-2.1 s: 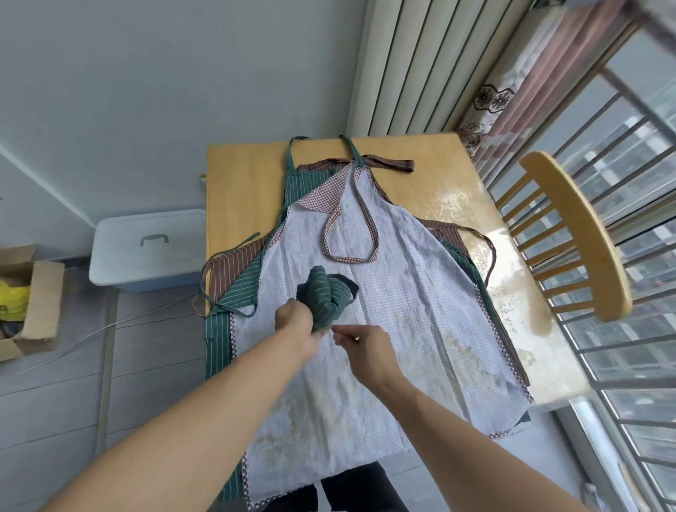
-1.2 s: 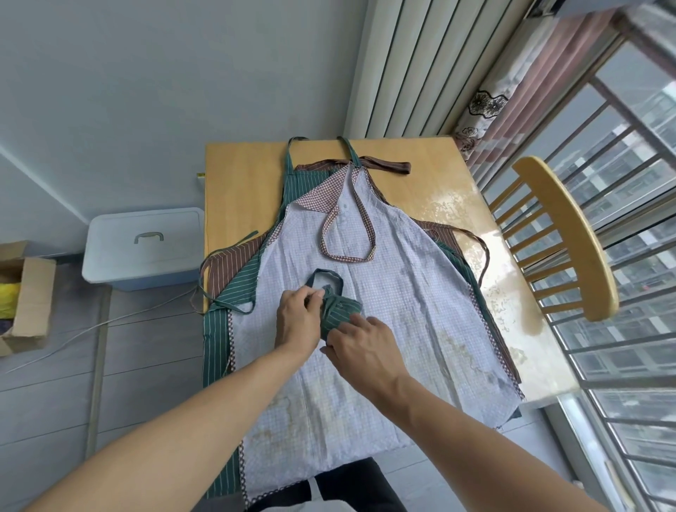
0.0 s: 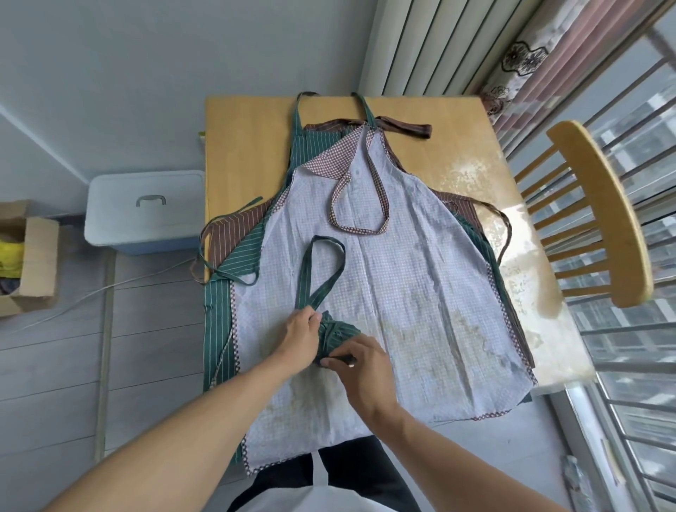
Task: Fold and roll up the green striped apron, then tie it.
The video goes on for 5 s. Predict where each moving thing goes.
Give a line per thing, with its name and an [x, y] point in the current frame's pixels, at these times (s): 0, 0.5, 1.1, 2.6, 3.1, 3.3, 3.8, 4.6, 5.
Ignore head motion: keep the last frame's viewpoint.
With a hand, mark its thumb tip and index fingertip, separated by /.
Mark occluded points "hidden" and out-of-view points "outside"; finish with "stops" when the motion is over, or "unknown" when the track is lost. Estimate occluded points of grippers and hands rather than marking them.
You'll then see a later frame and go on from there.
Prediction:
rolled green striped apron: [335, 337] [324, 318] [327, 351] [328, 353] [325, 353] [323, 353] [325, 355] [328, 348] [330, 349]
left hand: [313, 313]/[311, 331] [312, 280]/[310, 302] [325, 326]/[322, 333] [319, 330]/[318, 343] [306, 331]/[311, 342] [306, 328]/[308, 342] [316, 335]/[318, 343] [313, 337]/[305, 355] [321, 343]/[316, 358]
right hand: [323, 361]/[328, 361] [398, 324]/[400, 332] [357, 268]/[363, 273] [344, 328]/[340, 341] [337, 342]/[335, 333] [328, 335]/[324, 331] [336, 332]/[334, 332] [382, 338]/[378, 338] [371, 312]/[373, 333]

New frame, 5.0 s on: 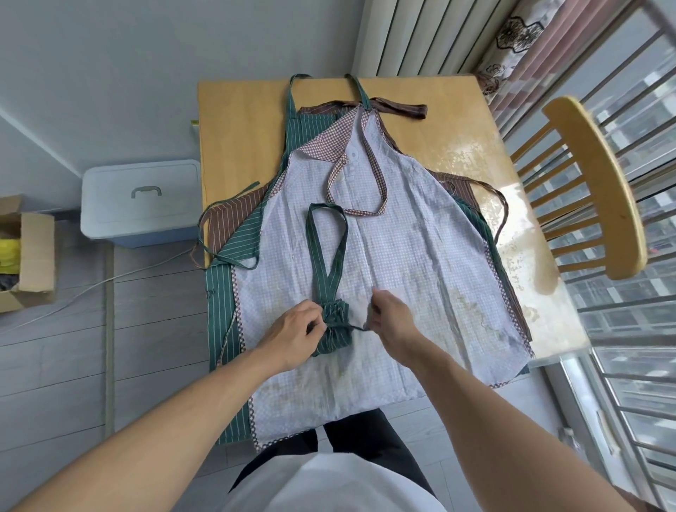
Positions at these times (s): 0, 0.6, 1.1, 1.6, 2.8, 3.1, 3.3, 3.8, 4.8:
left hand: [323, 322]/[319, 337] [333, 340]/[333, 342] [335, 337]/[337, 335] [329, 329]/[328, 343] [321, 305]/[333, 318] [345, 309]/[348, 320] [360, 340]/[354, 321] [337, 340]/[330, 332] [357, 327]/[359, 324]
right hand: [372, 290]/[374, 310] [339, 309]/[331, 318] [335, 299]/[345, 321] [339, 308]/[348, 313] [348, 328]/[346, 320] [351, 331]/[351, 326] [355, 330]/[358, 321] [350, 326]/[355, 318] [355, 320]/[358, 322]

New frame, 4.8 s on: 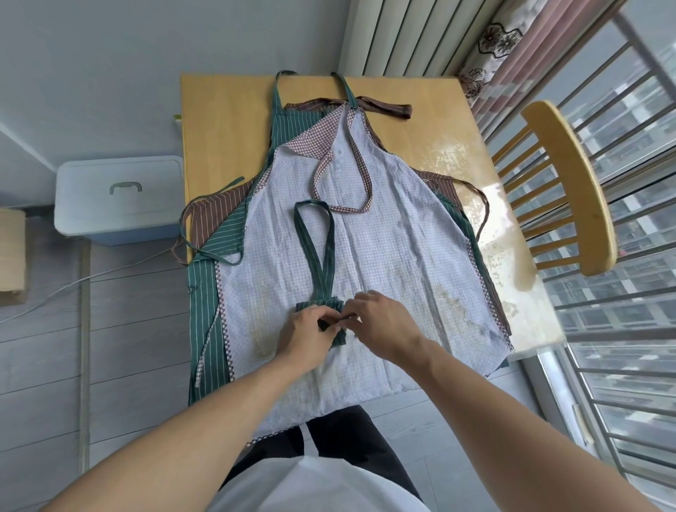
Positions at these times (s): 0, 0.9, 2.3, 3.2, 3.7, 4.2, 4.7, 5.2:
rolled green striped apron: [325, 316] [332, 328] [330, 323] [329, 321] [329, 328] [325, 329] [326, 329] [332, 336]
left hand: [342, 322]/[344, 319] [330, 299]/[335, 317] [330, 325]/[334, 324] [328, 337]/[325, 338] [322, 333]/[314, 339] [306, 325]/[294, 340] [324, 326]/[307, 336] [326, 346]/[330, 327]
right hand: [340, 314]/[343, 317] [339, 320]/[336, 320] [340, 323]/[337, 318] [340, 327]/[336, 328] [347, 325]/[347, 331] [361, 320]/[363, 327] [327, 314]/[346, 302] [349, 324]/[344, 326]

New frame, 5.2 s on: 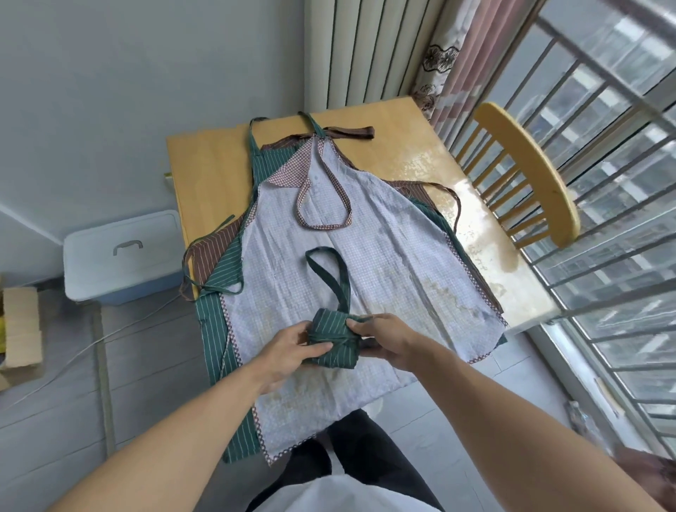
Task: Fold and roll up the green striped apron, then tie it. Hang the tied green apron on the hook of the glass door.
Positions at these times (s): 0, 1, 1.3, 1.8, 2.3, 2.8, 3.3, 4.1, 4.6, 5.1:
rolled green striped apron: [334, 339] outside outside outside hidden hidden hidden hidden hidden hidden
left hand: [330, 348]/[330, 331] outside outside outside unknown
right hand: [347, 325]/[343, 328] outside outside unknown

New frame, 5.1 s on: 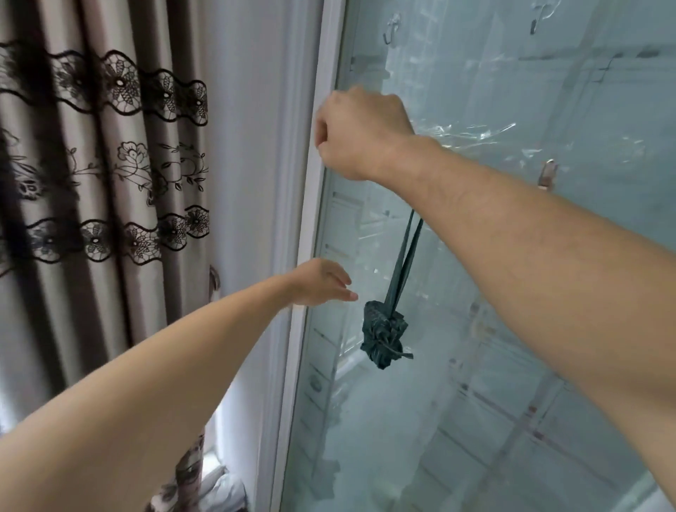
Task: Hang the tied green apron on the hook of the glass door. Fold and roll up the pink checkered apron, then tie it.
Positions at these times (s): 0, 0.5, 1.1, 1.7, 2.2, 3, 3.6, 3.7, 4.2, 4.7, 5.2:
left hand: [358, 296]/[349, 286] outside unknown
right hand: [338, 141]/[325, 145] outside unknown

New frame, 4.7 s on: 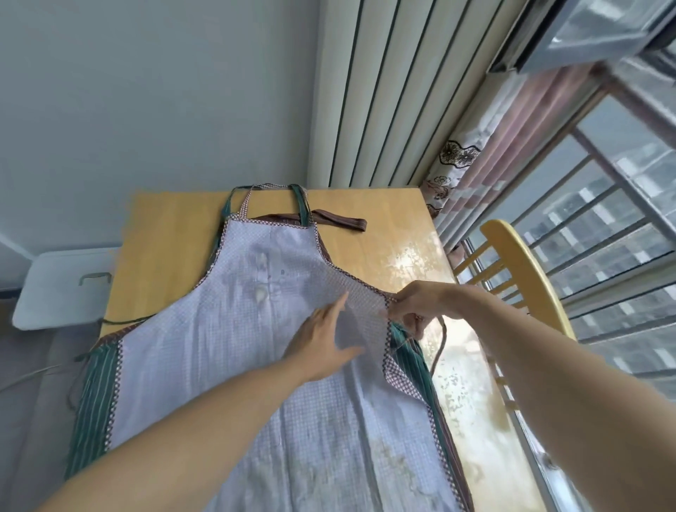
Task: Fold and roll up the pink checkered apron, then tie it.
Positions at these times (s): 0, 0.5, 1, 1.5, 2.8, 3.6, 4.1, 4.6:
pink checkered apron: [280, 354] [233, 456] [187, 466] [201, 446] [185, 427] [191, 375] [193, 369] [210, 358]
left hand: [367, 345]/[344, 287] [216, 293]/[241, 320] outside [129, 410]/[125, 413] [140, 361]/[159, 371] [81, 290]/[79, 285] [66, 281]/[35, 283] [207, 297]/[192, 268]
right hand: [381, 317]/[401, 326] [207, 319]/[236, 371] [250, 508]/[278, 479] outside/[231, 489] [218, 388]/[235, 371] [267, 253]/[264, 260] [250, 208]/[251, 212] [227, 211]/[240, 199]

